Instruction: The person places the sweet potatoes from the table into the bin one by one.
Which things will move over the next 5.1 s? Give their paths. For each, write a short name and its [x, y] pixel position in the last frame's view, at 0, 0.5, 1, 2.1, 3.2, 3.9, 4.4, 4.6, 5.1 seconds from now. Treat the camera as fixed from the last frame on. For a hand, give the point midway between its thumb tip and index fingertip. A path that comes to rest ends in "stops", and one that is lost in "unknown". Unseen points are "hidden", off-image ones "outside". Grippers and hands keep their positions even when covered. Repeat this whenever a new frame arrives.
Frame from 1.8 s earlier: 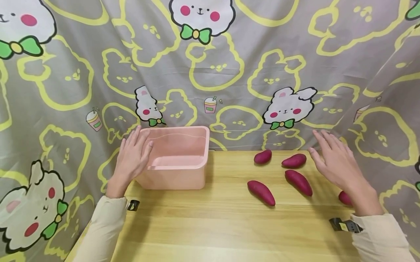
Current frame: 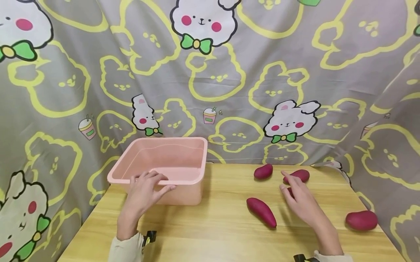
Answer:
long purple sweet potato: [262, 212] [262, 212] [262, 212] [262, 209] [266, 207] [269, 202] [271, 195] [269, 194] [267, 191]
right hand: [283, 180] [270, 188] [259, 201] [258, 207] [262, 205] [266, 200] [268, 192] [268, 190] [266, 187]

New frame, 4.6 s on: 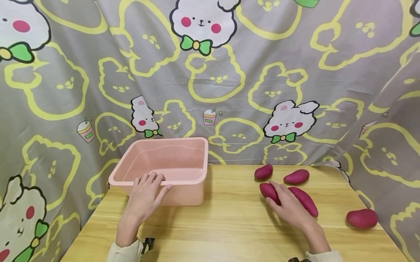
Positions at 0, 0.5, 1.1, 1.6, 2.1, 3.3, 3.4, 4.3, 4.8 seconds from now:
long purple sweet potato: [271, 194] [269, 192] [268, 186] [265, 180] [257, 177] [243, 168] [241, 168] [223, 161] [211, 157]
right hand: [269, 191] [268, 187] [266, 182] [263, 178] [256, 173] [242, 163] [241, 162] [223, 156] [214, 153]

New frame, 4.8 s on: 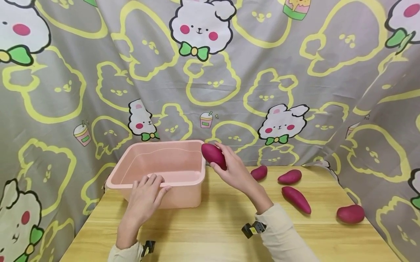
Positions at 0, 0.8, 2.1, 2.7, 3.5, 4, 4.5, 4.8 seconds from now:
long purple sweet potato: [214, 156] [200, 153] [188, 169] [190, 178] stops
right hand: [212, 154] [200, 150] [187, 167] [187, 168] [208, 168] [220, 177] [231, 180] [238, 179]

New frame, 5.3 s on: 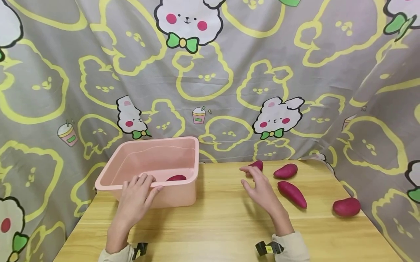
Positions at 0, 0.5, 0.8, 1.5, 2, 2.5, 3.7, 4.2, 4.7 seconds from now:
long tapered purple sweet potato: [292, 194] [292, 194] [292, 194] [292, 194] [292, 194] [291, 190] [289, 192] [289, 190] [288, 185]
right hand: [241, 177] [255, 175] [262, 174] [285, 179] [289, 186] [289, 188] [290, 192] [291, 189] [290, 186]

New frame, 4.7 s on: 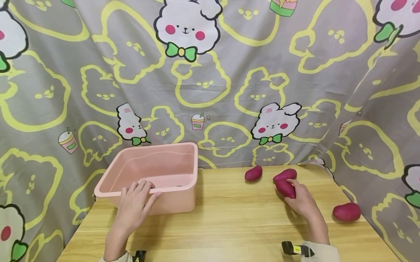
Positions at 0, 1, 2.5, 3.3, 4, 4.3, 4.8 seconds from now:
long tapered purple sweet potato: [287, 189] [284, 182] [280, 175] [275, 173] [265, 174] [263, 174] [257, 173]
right hand: [289, 191] [287, 183] [281, 173] [278, 172] [266, 172] [265, 171] [259, 172]

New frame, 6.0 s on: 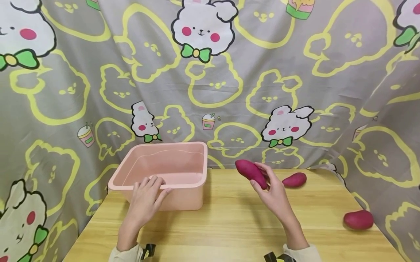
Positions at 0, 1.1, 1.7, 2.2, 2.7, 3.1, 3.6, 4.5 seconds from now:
long tapered purple sweet potato: [251, 173] [231, 171] [214, 168] [205, 167] [199, 170] [194, 170] [193, 172] [191, 173]
right hand: [253, 173] [232, 173] [216, 170] [208, 168] [201, 169] [196, 170] [194, 168] [191, 170]

